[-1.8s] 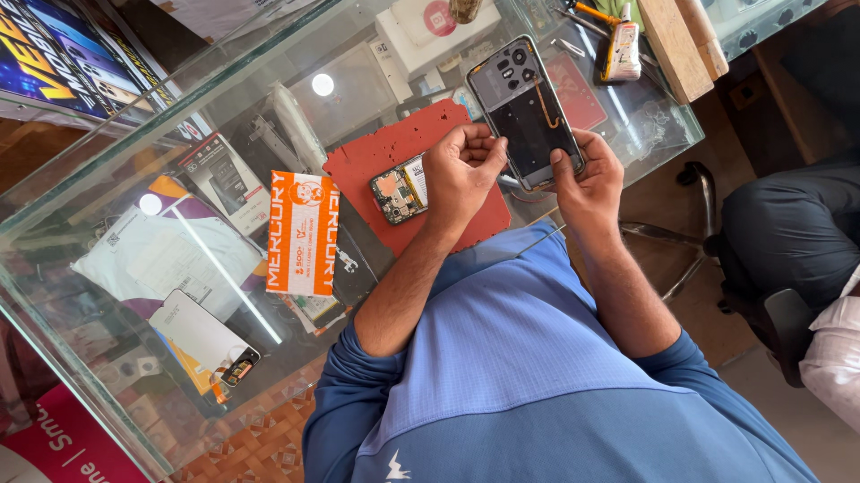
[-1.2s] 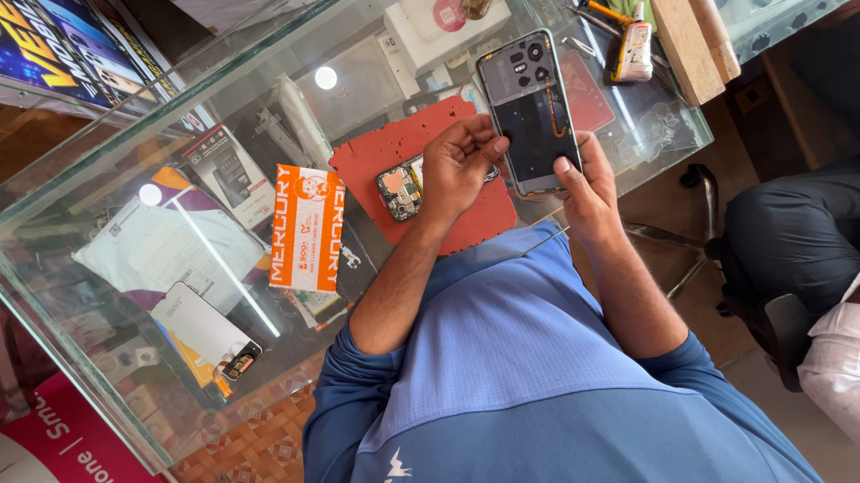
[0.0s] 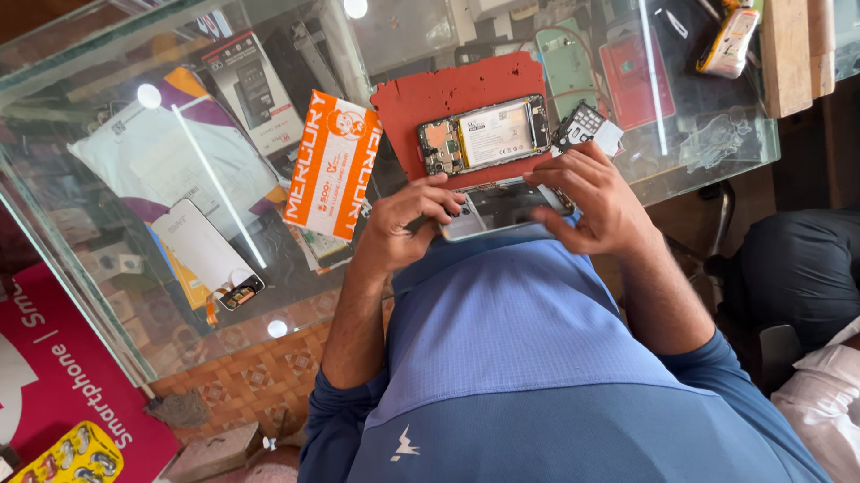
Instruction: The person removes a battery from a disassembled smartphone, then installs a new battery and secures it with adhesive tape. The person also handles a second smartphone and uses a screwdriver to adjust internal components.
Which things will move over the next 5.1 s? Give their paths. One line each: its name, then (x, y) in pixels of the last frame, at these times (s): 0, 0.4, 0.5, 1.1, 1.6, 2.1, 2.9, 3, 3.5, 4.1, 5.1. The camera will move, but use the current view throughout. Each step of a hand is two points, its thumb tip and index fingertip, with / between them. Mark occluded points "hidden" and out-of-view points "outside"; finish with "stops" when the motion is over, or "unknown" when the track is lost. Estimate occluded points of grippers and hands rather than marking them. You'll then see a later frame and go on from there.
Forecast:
grey phone back cover with camera lenses: (504, 211) (491, 215) (492, 214) (495, 201) (498, 198) (496, 197) (496, 194) (496, 193) (496, 194) (496, 194) (489, 188)
left hand: (439, 218)/(442, 219) (430, 225)/(435, 227) (430, 224)/(434, 228) (429, 222)/(431, 215) (434, 220)/(433, 209) (437, 221)/(434, 209) (437, 221)/(433, 210) (438, 221)/(433, 210) (438, 223)/(433, 209) (437, 220)/(433, 210) (432, 208)/(437, 201)
right hand: (531, 211)/(530, 177) (480, 194)/(488, 179) (477, 192)/(480, 178) (479, 179)/(469, 169) (482, 177)/(465, 168) (473, 171)/(465, 164) (480, 172)/(457, 168) (477, 175)/(458, 170) (480, 172)/(463, 164) (482, 171)/(467, 162) (480, 180)/(487, 169)

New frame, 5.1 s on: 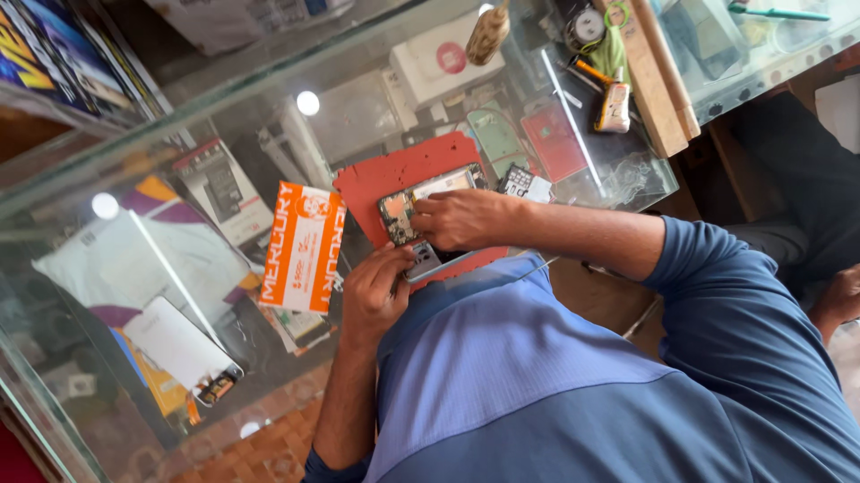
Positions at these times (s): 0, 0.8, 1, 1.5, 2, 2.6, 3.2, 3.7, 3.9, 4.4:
grey phone back cover with camera lenses: (450, 248) (453, 251) (461, 255) (457, 259) (465, 270) stops
black motherboard cover plate with silver sheet: (524, 185) (524, 185) (522, 187) (517, 192) (520, 202) (419, 227) (413, 228) (413, 225) stops
left hand: (402, 272)/(406, 264) (405, 273)/(407, 264) (407, 281)/(412, 267) (435, 299)/(414, 278) (416, 281)/(398, 269) (395, 266)/(366, 237) (400, 255)/(387, 231) (404, 252)/(390, 231) (406, 247)/(389, 223) (403, 243)/(394, 212)
right hand: (441, 242)/(446, 232) (436, 237)/(437, 230) (462, 208)/(454, 205) (521, 204)/(538, 171) (511, 219)/(530, 179) (426, 250)/(411, 201) (417, 256)/(396, 209) (419, 240)/(399, 207) stops

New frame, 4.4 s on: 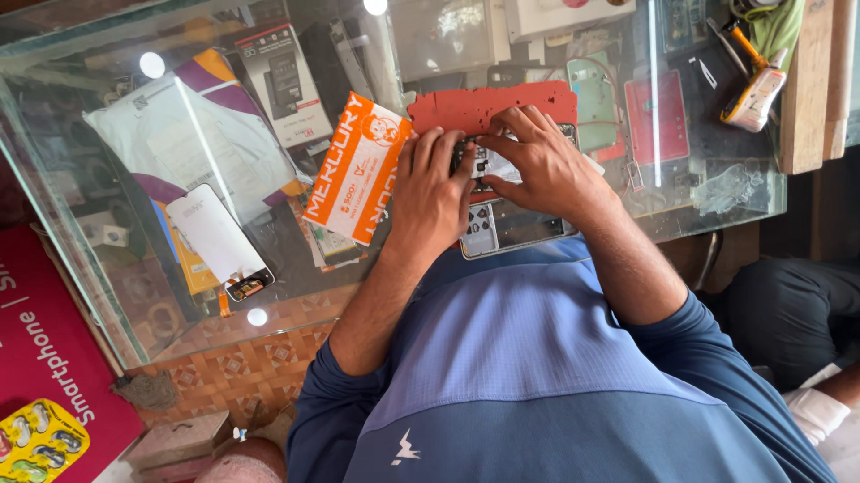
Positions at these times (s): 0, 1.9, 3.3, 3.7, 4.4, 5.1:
orange precision screwdriver: (748, 47) hidden (545, 197) (536, 200) (505, 189) (514, 146)
left hand: (470, 182)/(471, 145) (595, 139)/(612, 121) (480, 210)/(442, 195) (477, 210)/(440, 199) (478, 200)/(463, 177) (467, 174)/(467, 134)

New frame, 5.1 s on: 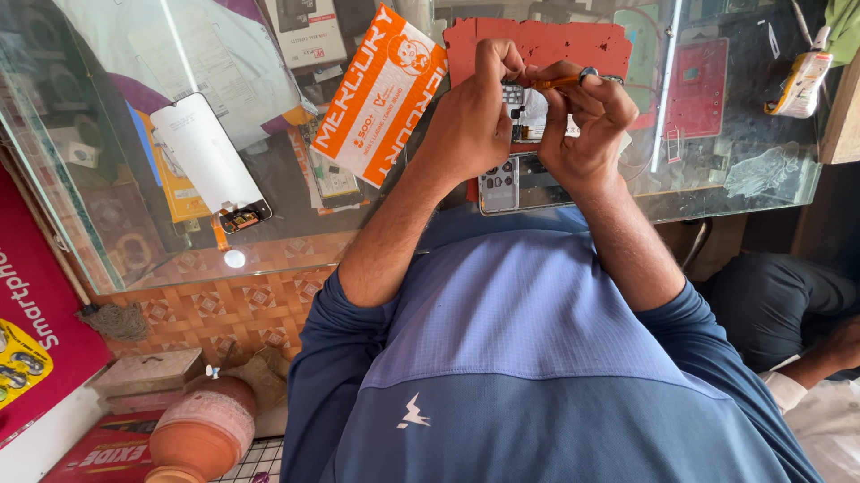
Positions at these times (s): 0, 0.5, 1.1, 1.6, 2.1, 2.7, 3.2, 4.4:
orange precision screwdriver: (559, 82) (597, 73) (620, 86) (636, 119) (602, 129) (556, 69) (549, 73) (547, 57)
left hand: (498, 110)/(509, 60) (513, 87)/(510, 84) (507, 88)/(507, 86) (523, 107)/(501, 82) (525, 128)/(488, 102) (504, 97)/(510, 46) (490, 105)/(508, 50) (536, 137)/(500, 51)
right hand: (551, 91)/(586, 80) (582, 84)/(629, 72) (604, 96)/(661, 85) (609, 121)/(684, 127) (578, 133)/(644, 140) (553, 79)/(585, 68) (549, 83)/(579, 65) (537, 78)/(575, 44)

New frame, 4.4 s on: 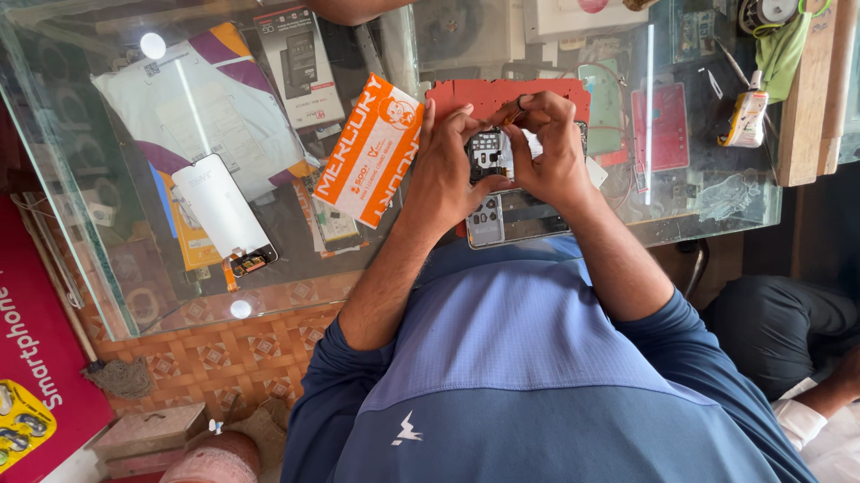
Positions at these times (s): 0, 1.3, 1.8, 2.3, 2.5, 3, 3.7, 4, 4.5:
orange precision screwdriver: (511, 114) (514, 119) (515, 121) (723, 119) (738, 121) (655, 146) (630, 147) (586, 151) (536, 185)
left hand: (509, 181)/(469, 111) (506, 179)/(478, 124) (508, 181)/(479, 126) (503, 177)/(475, 131) (502, 175)/(476, 131) (495, 151)/(483, 132) (487, 149)/(482, 144) (511, 177)/(507, 162) (510, 204)/(511, 194)
right hand: (505, 131)/(532, 103) (505, 136)/(532, 109) (507, 130)/(536, 112) (708, 120)/(726, 100) (720, 125)/(724, 127) (642, 150)/(651, 148) (624, 147)/(630, 142) (586, 160)/(591, 158) (523, 198)/(521, 199)

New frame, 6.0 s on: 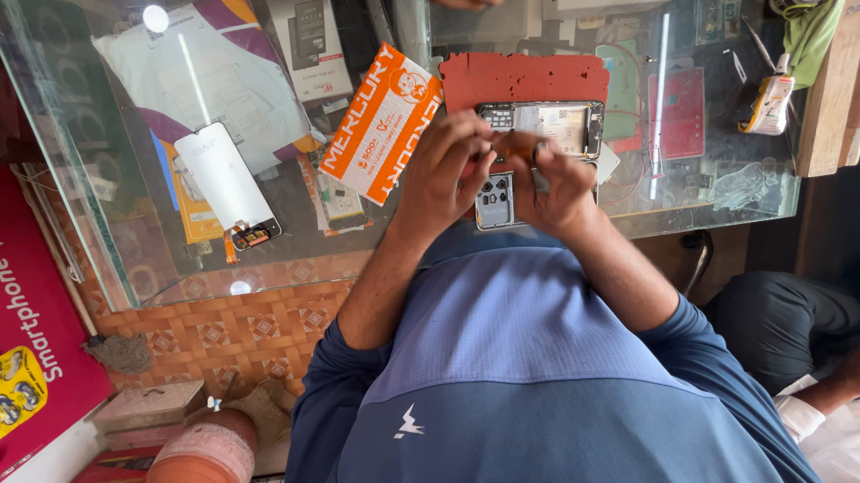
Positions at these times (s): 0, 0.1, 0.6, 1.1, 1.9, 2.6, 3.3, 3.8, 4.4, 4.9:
orange precision screwdriver: (520, 148) (517, 126) (507, 113) (506, 116) (505, 119) (502, 116) (508, 109) (514, 129) (516, 134) (504, 132)
left hand: (487, 156)/(480, 147) (477, 146)/(480, 133) (464, 148)/(477, 123) (480, 152)/(472, 111) (492, 152)/(460, 99) (495, 150)/(465, 100) (495, 152)/(465, 97) stops
right hand: (513, 155)/(542, 150) (513, 136)/(538, 126) (510, 125)/(526, 105) (493, 125)/(524, 97) (487, 127)/(525, 94) (492, 129)/(522, 102) (496, 121)/(527, 91) (514, 140)/(541, 116) (507, 140)/(535, 124) (495, 148)/(523, 121)

